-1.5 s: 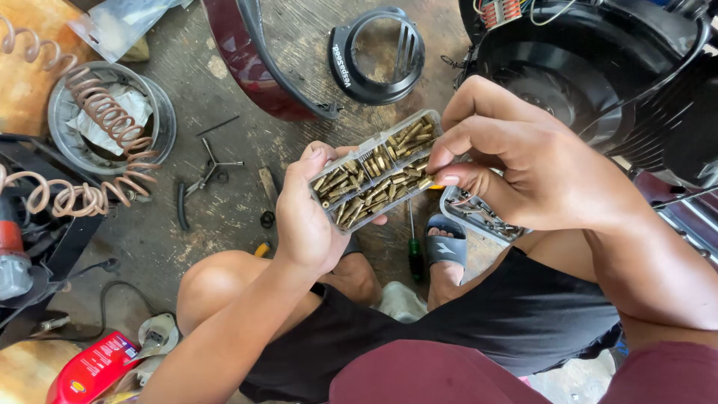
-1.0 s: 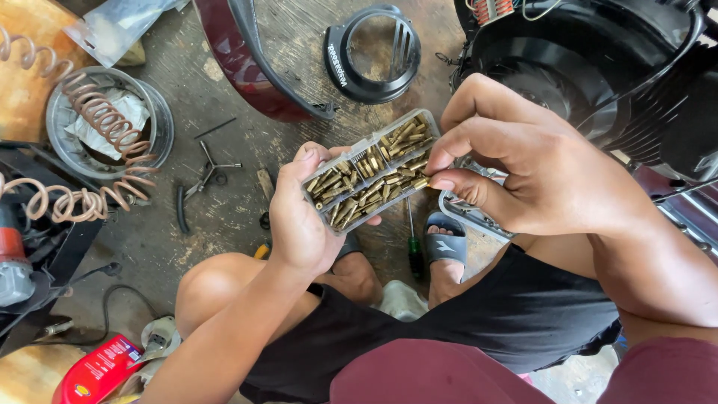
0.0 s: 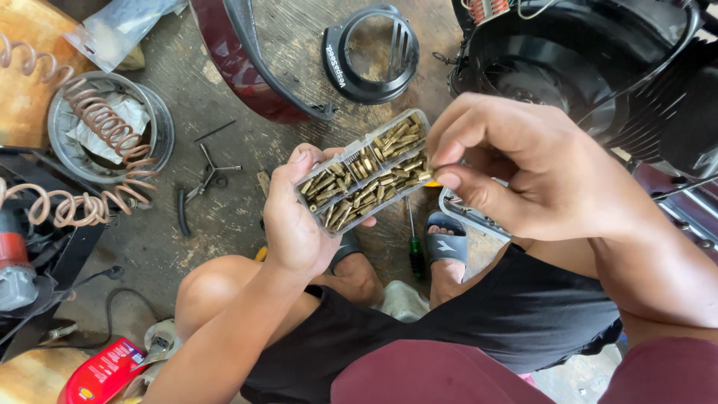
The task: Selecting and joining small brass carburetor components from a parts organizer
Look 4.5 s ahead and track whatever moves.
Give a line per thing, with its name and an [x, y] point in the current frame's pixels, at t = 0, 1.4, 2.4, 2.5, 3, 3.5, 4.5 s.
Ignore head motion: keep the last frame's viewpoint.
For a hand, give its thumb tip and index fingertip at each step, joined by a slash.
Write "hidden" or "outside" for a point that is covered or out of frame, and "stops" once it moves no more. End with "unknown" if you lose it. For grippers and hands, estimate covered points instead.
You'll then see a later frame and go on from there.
small brass carburetor jet: [433, 171] [454, 118] [482, 79] [488, 78] [495, 114] [482, 135] [514, 149]
small brass carburetor jet: hidden hidden [467, 103] [473, 104] [485, 150] [471, 152] [476, 156]
right hand: [449, 181]/[446, 167] [459, 130]/[460, 111] [499, 56]/[485, 62] [509, 51]/[495, 62] [515, 88]/[491, 93] [501, 110]/[487, 116] [533, 127]/[519, 132]

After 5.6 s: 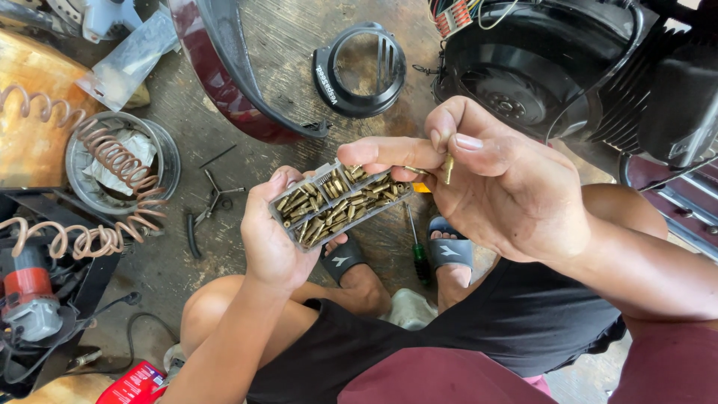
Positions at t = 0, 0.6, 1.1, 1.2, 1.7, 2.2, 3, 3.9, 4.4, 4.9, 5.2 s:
clear plastic organizer box of brass jets: [341, 199] [341, 198] [311, 175] [298, 169] [294, 174] [300, 167] [313, 180] [326, 188] [330, 189] stops
small brass carburetor jet: [448, 168] [443, 153] hidden hidden hidden hidden hidden hidden hidden hidden hidden
small brass carburetor jet: [416, 169] [411, 168] [429, 123] [426, 122] hidden hidden hidden hidden hidden [400, 172] [411, 160]
left hand: [273, 176]/[289, 185] [274, 174]/[290, 185] [238, 176]/[266, 178] [220, 174]/[247, 180] [214, 180]/[243, 185] [217, 168]/[250, 166] [239, 170]/[277, 169] [255, 170]/[279, 174] [264, 171]/[282, 177] [267, 172]/[289, 174] [267, 172]/[289, 174]
right hand: [460, 145]/[440, 147] [451, 137]/[446, 139] [475, 66]/[472, 107] [457, 71]/[462, 109] [394, 129]/[420, 123] [351, 128]/[349, 127] [376, 86]/[376, 113] [418, 131]/[384, 121] [380, 197]/[350, 189] [378, 201]/[348, 198] [395, 196]/[355, 187]

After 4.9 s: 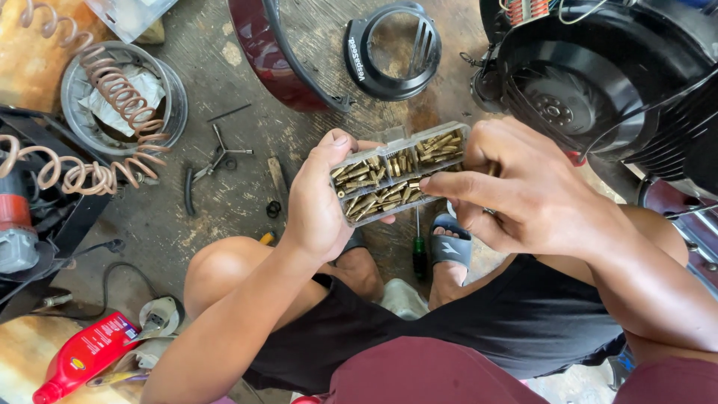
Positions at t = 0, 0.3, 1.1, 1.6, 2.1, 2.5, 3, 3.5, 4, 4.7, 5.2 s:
small brass carburetor jet: [494, 169] [506, 160] [531, 144] [520, 153] [470, 183] [460, 189] [484, 177] [471, 186] [476, 186] [474, 184] [460, 188]
left hand: [336, 142]/[358, 149] [337, 142]/[359, 149] [340, 142]/[352, 153] [339, 144]/[352, 155] [342, 143]/[361, 152] [343, 143]/[366, 152] [344, 144]/[373, 151] [346, 145]/[373, 154] [349, 144]/[370, 153] [350, 146]/[375, 155] [353, 146]/[376, 155]
right hand: [458, 195]/[430, 186] [473, 192]/[439, 176] [490, 182]/[469, 166] [488, 191]/[462, 171] [448, 213]/[407, 186] [439, 238]/[403, 195] [459, 208]/[427, 180] [455, 215]/[411, 195] [462, 223]/[424, 197] [464, 223]/[425, 200] [447, 224]/[406, 196]

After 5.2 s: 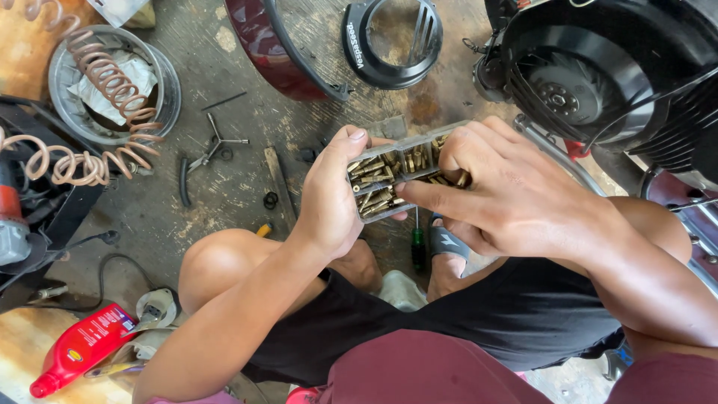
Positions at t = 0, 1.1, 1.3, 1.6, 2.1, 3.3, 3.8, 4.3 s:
clear plastic organizer box of brass jets: [415, 171] [417, 173] [418, 173] [418, 173] [416, 174] [417, 173] [416, 171] [407, 145]
left hand: [352, 135]/[375, 144] [366, 136]/[382, 146] [363, 136]/[381, 144] [364, 135]/[379, 143] [364, 137]/[382, 145] [363, 134]/[380, 143] [362, 129]/[389, 138] [345, 127]/[374, 129]
right hand: [448, 216]/[406, 187] [403, 204]/[382, 195] [399, 200]/[381, 196] [403, 209]/[380, 205] [419, 213]/[391, 202] [416, 210]/[403, 200] [427, 197]/[410, 176] [412, 173]/[413, 155]

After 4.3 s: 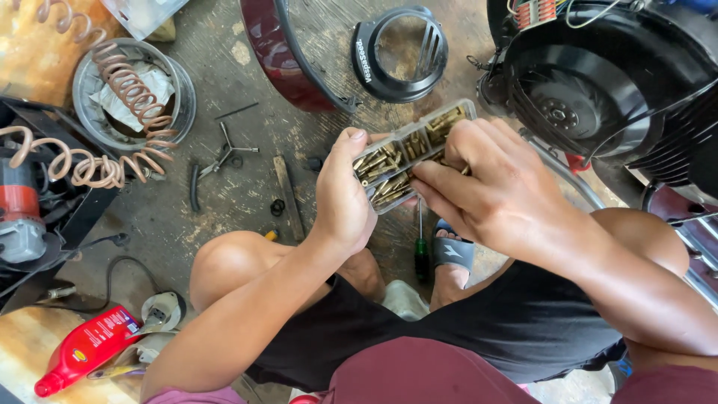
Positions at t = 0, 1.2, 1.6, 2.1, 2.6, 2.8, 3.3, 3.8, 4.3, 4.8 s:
small brass carburetor jet: hidden hidden hidden hidden hidden hidden hidden [392, 187] [446, 162] [470, 165]
left hand: [354, 136]/[381, 139] [351, 143]/[367, 148] [345, 143]/[364, 144] [349, 145]/[366, 150] [347, 145]/[364, 150] [348, 147]/[365, 150] [347, 145]/[367, 149] [351, 146]/[370, 152] [347, 142]/[370, 147] [350, 146]/[377, 149]
right hand: [417, 180]/[419, 164] [413, 201]/[406, 181] [420, 197]/[405, 169] [404, 193]/[405, 176] [399, 193]/[397, 180] [399, 196]/[396, 181] [396, 203]/[402, 176] [402, 205]/[403, 191] [450, 175]/[455, 164] [479, 163]/[484, 148]

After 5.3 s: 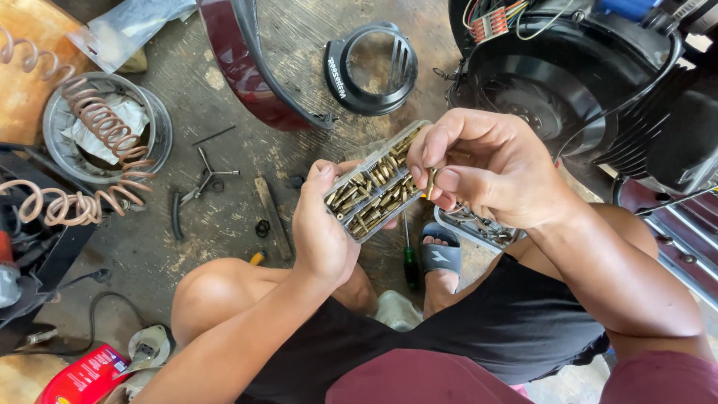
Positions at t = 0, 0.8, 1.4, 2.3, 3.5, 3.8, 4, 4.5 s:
right hand: [437, 182]/[434, 163] [436, 179]/[420, 163] [433, 177]/[415, 154] [427, 184]/[419, 165] [411, 225]/[371, 231] [402, 228]/[381, 214] [419, 242]/[375, 225] [407, 241]/[367, 224]

